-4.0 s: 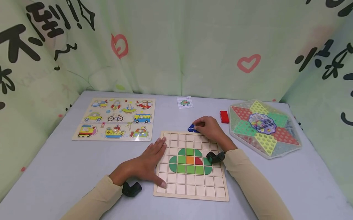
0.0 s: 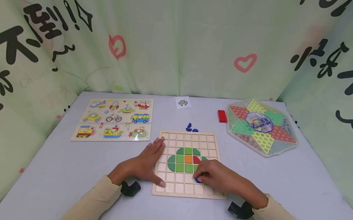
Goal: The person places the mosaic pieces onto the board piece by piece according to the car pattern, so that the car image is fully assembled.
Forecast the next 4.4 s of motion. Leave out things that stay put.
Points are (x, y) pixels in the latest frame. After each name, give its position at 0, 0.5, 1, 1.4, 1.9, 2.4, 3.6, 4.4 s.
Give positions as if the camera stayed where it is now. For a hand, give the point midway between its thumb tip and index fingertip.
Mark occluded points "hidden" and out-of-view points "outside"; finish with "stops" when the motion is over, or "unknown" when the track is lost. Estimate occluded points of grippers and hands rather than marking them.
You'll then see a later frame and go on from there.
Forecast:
blue semicircle mosaic piece: (195, 130) (195, 130) (195, 130) (195, 130) (195, 130) (195, 130) (199, 126) (201, 139)
right hand: (199, 178) (200, 174) (204, 152) (203, 136) (202, 127) (199, 126) (203, 126) (205, 139)

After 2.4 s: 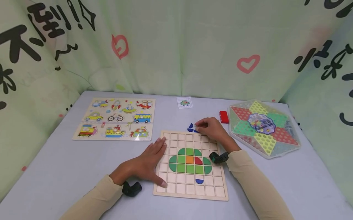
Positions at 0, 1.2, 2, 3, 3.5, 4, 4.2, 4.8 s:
blue semicircle mosaic piece: (196, 130) (201, 126) (202, 140) (200, 163) (199, 173) (199, 177) stops
right hand: (200, 126) (204, 127) (206, 140) (204, 164) (203, 173) (202, 175) (203, 174) (203, 164)

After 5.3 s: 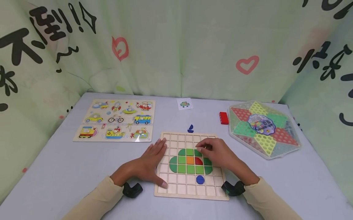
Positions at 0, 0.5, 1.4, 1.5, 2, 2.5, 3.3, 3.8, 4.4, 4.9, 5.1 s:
blue semicircle mosaic piece: (191, 127) (191, 127) (191, 127) (191, 127) (190, 128) (192, 126) (192, 128) (191, 137) (183, 158) (179, 172) (180, 177)
right hand: (201, 149) (200, 132) (195, 124) (195, 124) (194, 127) (196, 126) (196, 128) (194, 137) (187, 156) (184, 171) (184, 175)

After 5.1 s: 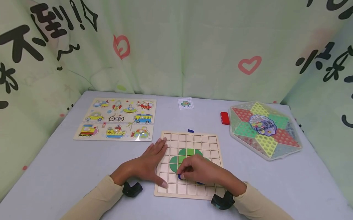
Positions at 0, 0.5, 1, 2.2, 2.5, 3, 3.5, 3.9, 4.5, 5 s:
blue semicircle mosaic piece: (191, 131) (191, 131) (191, 131) (191, 131) (191, 131) (190, 130) (190, 130) (192, 128) (191, 123) (190, 127)
right hand: (184, 175) (184, 178) (185, 175) (197, 130) (195, 127) (193, 128) (193, 129) (195, 127) stops

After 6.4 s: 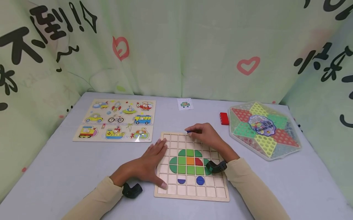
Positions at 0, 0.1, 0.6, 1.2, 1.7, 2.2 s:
blue semicircle mosaic piece: (189, 132) (187, 135) (185, 149) (182, 164) (180, 175) (180, 178)
right hand: (192, 132) (191, 135) (189, 149) (185, 164) (184, 174) (185, 174)

